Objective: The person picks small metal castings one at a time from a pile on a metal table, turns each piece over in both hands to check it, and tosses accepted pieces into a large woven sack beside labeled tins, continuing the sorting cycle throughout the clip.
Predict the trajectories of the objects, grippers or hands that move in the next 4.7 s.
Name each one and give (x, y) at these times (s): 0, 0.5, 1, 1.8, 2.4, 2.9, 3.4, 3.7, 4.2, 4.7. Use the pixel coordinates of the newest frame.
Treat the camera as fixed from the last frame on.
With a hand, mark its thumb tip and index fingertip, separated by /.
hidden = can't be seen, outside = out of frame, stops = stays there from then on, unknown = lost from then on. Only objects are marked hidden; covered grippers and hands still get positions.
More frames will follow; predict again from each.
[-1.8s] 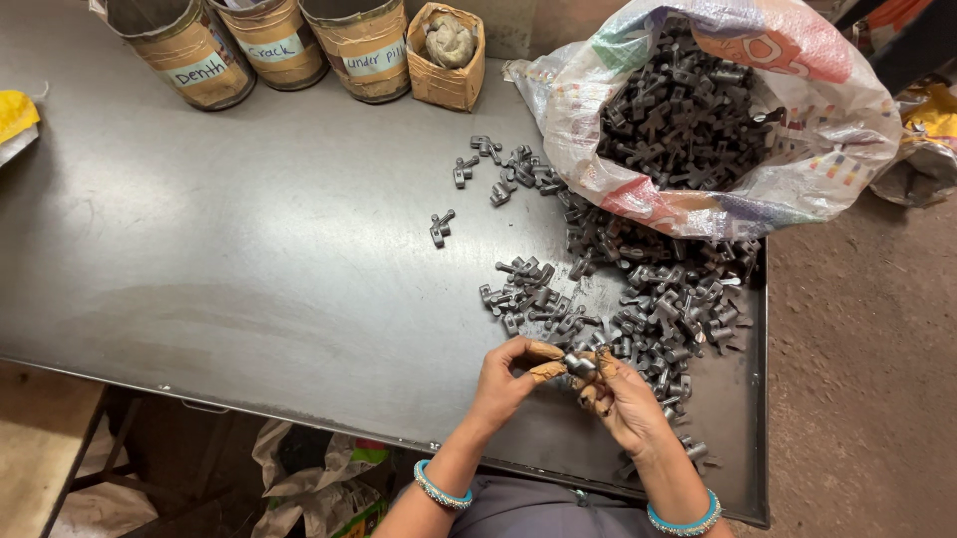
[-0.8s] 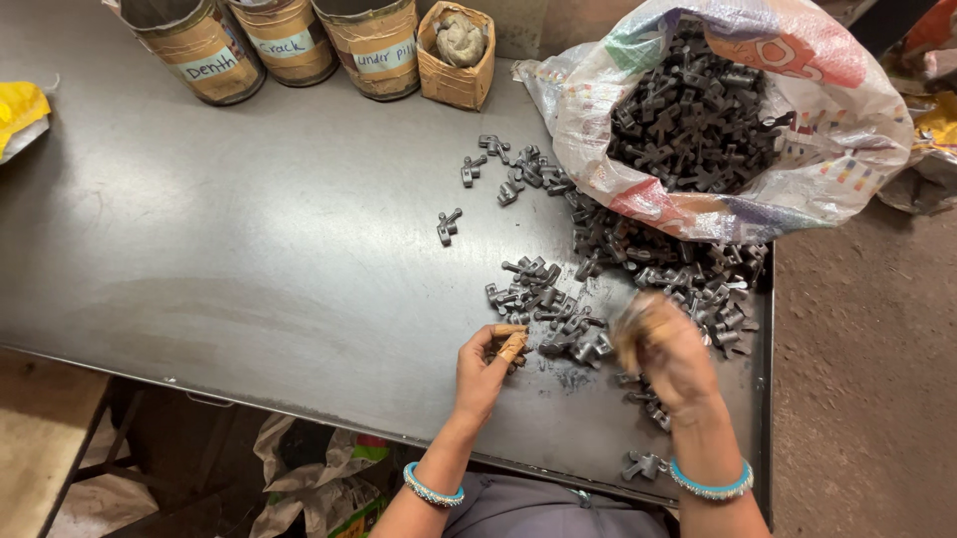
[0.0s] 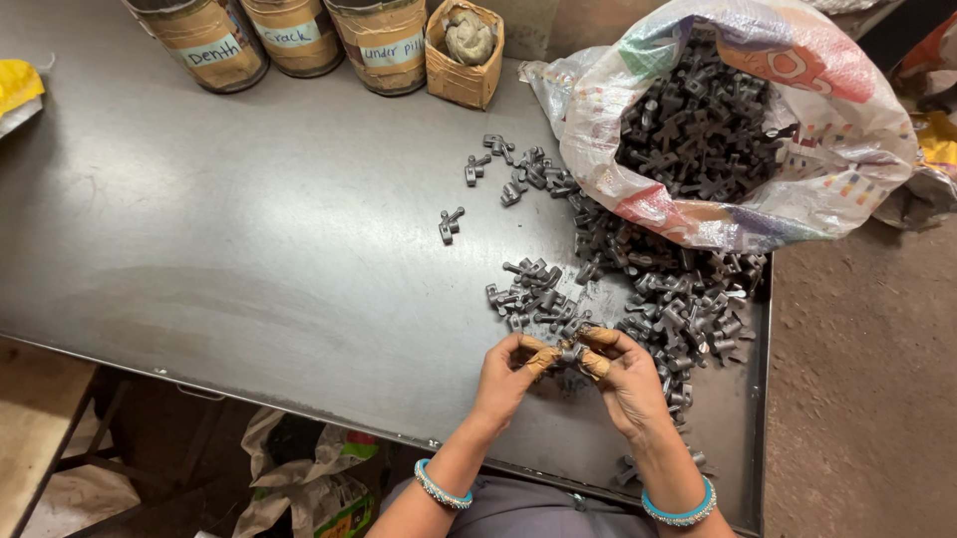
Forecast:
small grey metal casting: hidden hidden hidden hidden hidden hidden (558, 335) (578, 348) (581, 365) (573, 363)
left hand: (552, 351)/(551, 349) (547, 340)/(551, 338) (532, 347)/(532, 338) (517, 338)/(499, 283) (514, 340)/(502, 287) (514, 337)/(500, 286) (511, 340)/(501, 291) (529, 356)/(515, 306) (559, 368)/(566, 345) (552, 371)/(556, 345)
right hand: (584, 350)/(585, 327) (591, 346)/(582, 335) (580, 351)/(584, 340) (559, 375)/(576, 346) (578, 376)/(596, 344) (571, 363)/(575, 354) (544, 340)/(560, 322) (587, 351)/(596, 332) (597, 353)/(581, 345) (597, 362)/(599, 355)

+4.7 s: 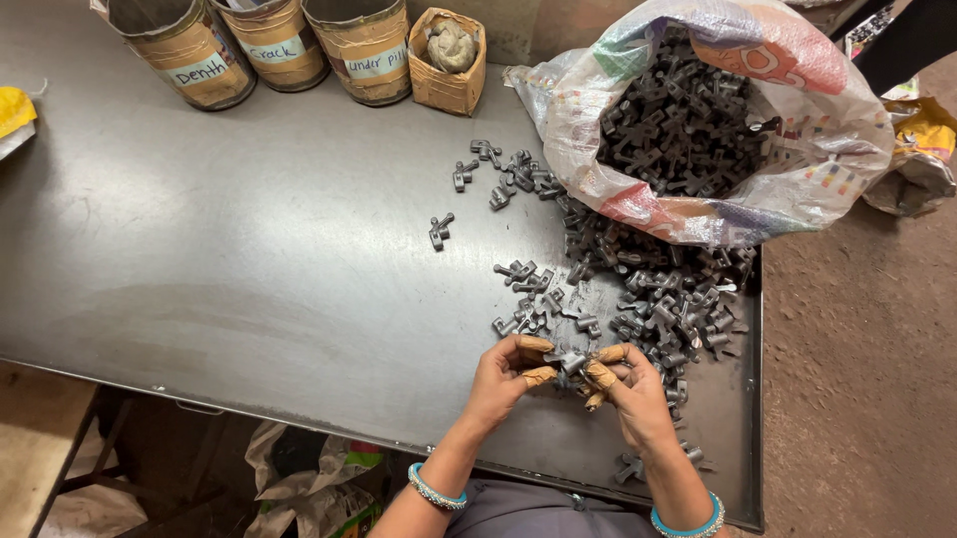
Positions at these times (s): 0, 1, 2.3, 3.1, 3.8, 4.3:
small grey metal casting: hidden hidden hidden (587, 358) (543, 384) hidden
left hand: (549, 372)/(552, 346) (542, 360)/(542, 345) (527, 364)/(517, 316) (542, 373)/(533, 328) (535, 400)/(527, 376) (517, 377)/(492, 327)
right hand: (593, 361)/(595, 354) (588, 310)/(607, 273) (581, 386)/(572, 364) (603, 359)/(613, 343) (560, 375)/(562, 362) (536, 356)/(509, 319)

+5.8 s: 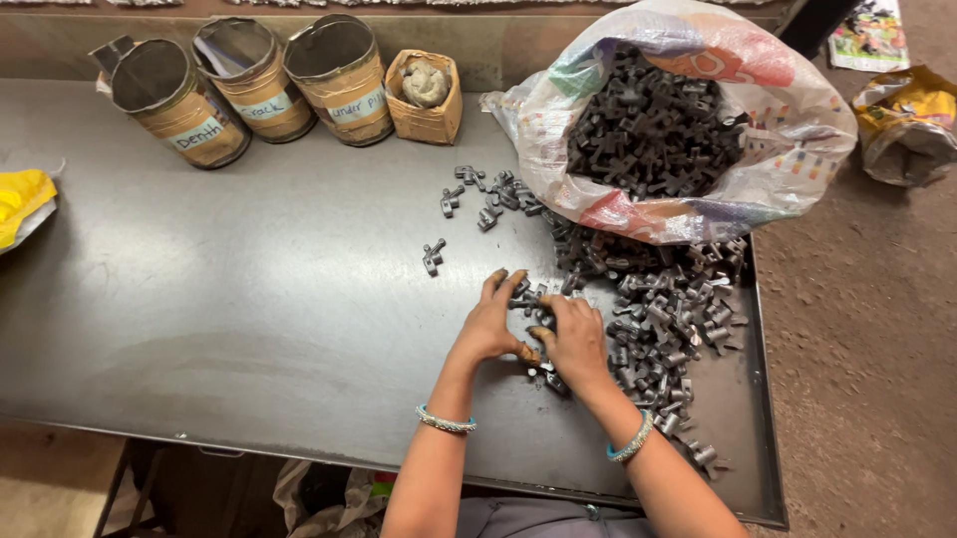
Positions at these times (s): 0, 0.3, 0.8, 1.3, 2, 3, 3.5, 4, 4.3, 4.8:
small grey metal casting: hidden (568, 349) (578, 372) (612, 266) hidden hidden hidden hidden hidden hidden
small grey metal casting: hidden hidden hidden hidden (535, 320) (535, 320) (545, 345) (559, 367) (607, 286) hidden
left hand: (534, 357)/(524, 263) (540, 383)/(543, 307) (549, 387)/(553, 364) (533, 392)/(522, 379) (531, 378)/(518, 337) (523, 379)/(519, 349) (529, 358)/(523, 321) (540, 363)/(540, 349) (498, 347)/(504, 345) (496, 354)/(488, 333)
right hand: (528, 329)/(540, 297) (570, 347)/(574, 328) (595, 355)/(589, 344) (610, 320)/(617, 289) (566, 372)/(576, 356) (556, 318)/(564, 287) (553, 341)/(556, 329) (567, 351)/(558, 359) (610, 298)/(593, 292) (516, 378)/(518, 362)

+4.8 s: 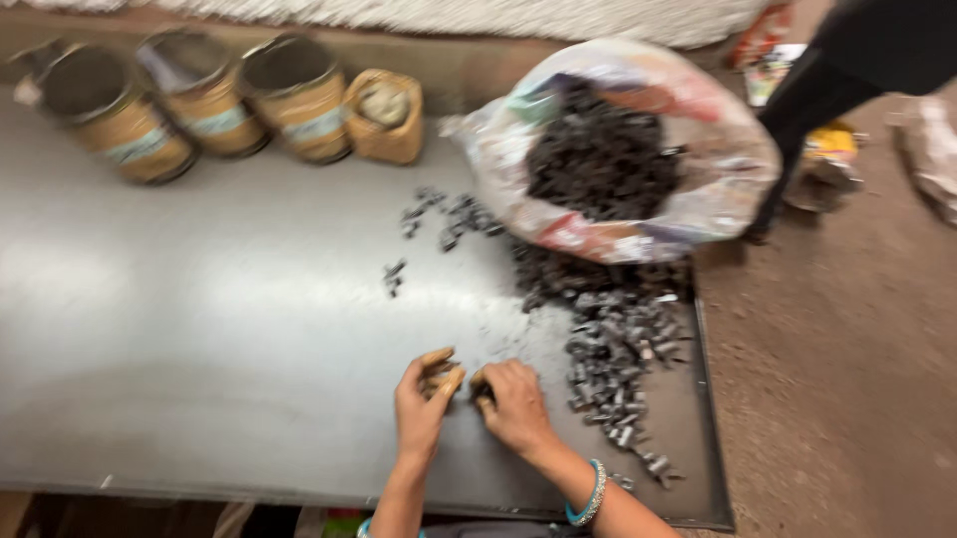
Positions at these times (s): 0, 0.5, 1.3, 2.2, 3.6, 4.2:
small grey metal casting: (481, 390) (502, 380) (500, 382) hidden hidden hidden
small grey metal casting: hidden hidden hidden (502, 392) (526, 397) hidden
pile of grey metal castings: (616, 344) (616, 344) (616, 344) (616, 344) (616, 344) (615, 315)
left hand: (457, 375)/(448, 353) (497, 389)/(493, 359) (488, 376)/(491, 377) (462, 361)/(476, 377) (511, 396)/(510, 384) (456, 244)/(406, 204)
right hand: (477, 399)/(479, 382) (517, 380)/(515, 360) (499, 387)/(506, 375) (497, 415)/(500, 371) (535, 390)/(535, 389) (544, 317)/(551, 277)

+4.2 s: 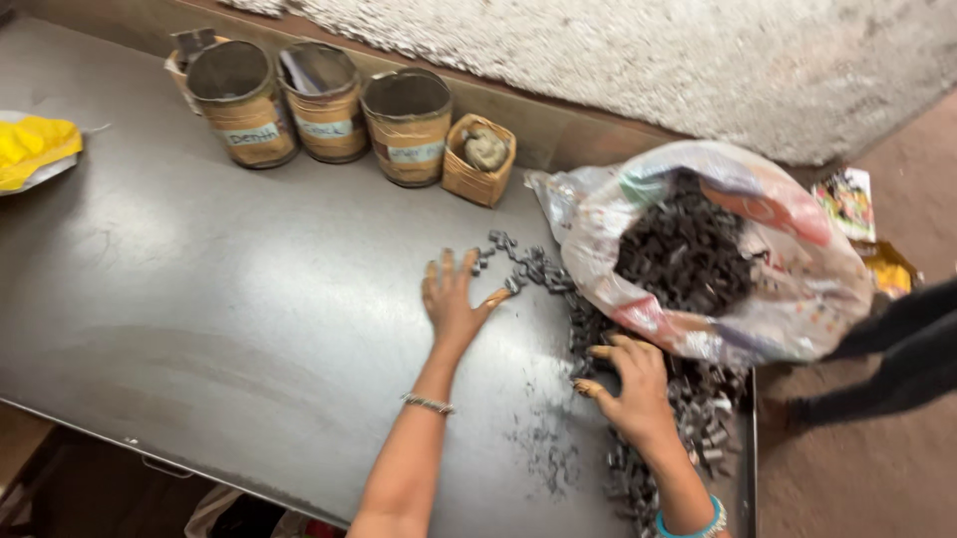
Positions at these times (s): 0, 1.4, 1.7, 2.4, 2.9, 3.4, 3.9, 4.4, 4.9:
pile of grey metal castings: (668, 407) (623, 415) (613, 413) (577, 418) (542, 431) (527, 419) (528, 422) (538, 417) (538, 417)
small grey metal casting: hidden hidden hidden hidden hidden hidden hidden (556, 499) (588, 496)
left hand: (512, 291)/(474, 241) (538, 394)/(544, 354) (576, 367)/(567, 319) (588, 410)/(597, 359) (512, 414)/(507, 391) (482, 516)/(489, 418) (477, 497)/(483, 418) (530, 483)/(529, 443) (569, 524)/(568, 475)
right hand: (581, 385)/(598, 347) (536, 439)/(543, 387) (617, 533)/(645, 473) (582, 507)/(627, 428) outside/(598, 484) outside/(644, 515) (589, 535)/(601, 487) (555, 527)/(583, 481) (601, 523)/(611, 478)

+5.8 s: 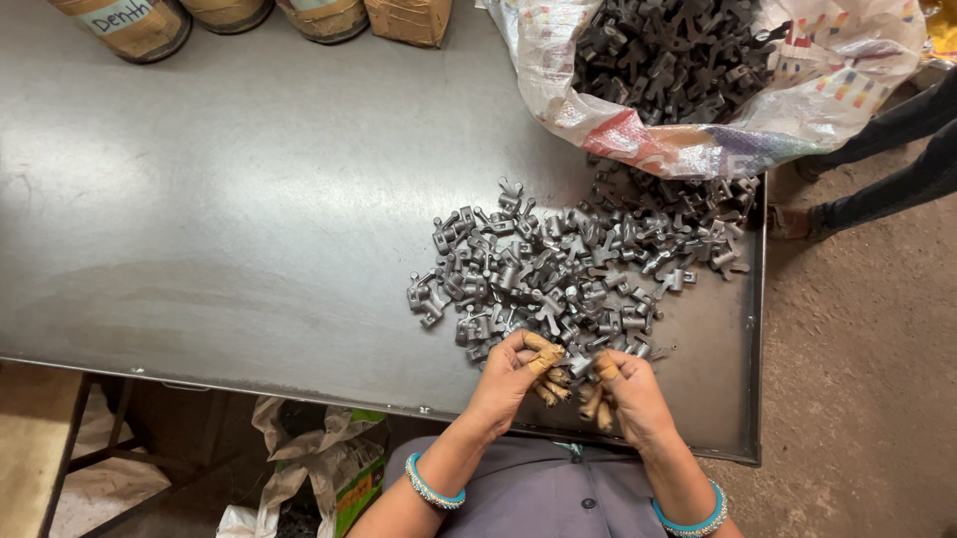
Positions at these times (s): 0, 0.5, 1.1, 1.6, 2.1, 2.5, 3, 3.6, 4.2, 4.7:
small grey metal casting: hidden hidden (616, 344) (617, 369) (603, 383) (602, 376) hidden hidden hidden hidden
small grey metal casting: hidden hidden hidden hidden hidden (564, 350) (581, 360) (726, 365) stops
small grey metal casting: hidden hidden hidden hidden hidden hidden hidden (639, 361) (635, 360) (584, 347)
left hand: (550, 353)/(550, 352) (529, 348)/(536, 347) (529, 349)/(534, 344) (525, 360)/(535, 349) (530, 364)/(543, 349) (545, 370)/(561, 337) (550, 352)/(563, 345) (556, 378)/(553, 331) (564, 359)/(569, 308) (563, 360)/(568, 342)
right hand: (595, 358)/(588, 373) (602, 317)/(610, 283) (632, 343)/(620, 319) (616, 369)/(616, 339) (597, 392)/(606, 357) (597, 385)/(616, 361) (585, 384)/(613, 352) (715, 363)/(743, 353) (636, 365)/(649, 351) (612, 340)/(598, 330)

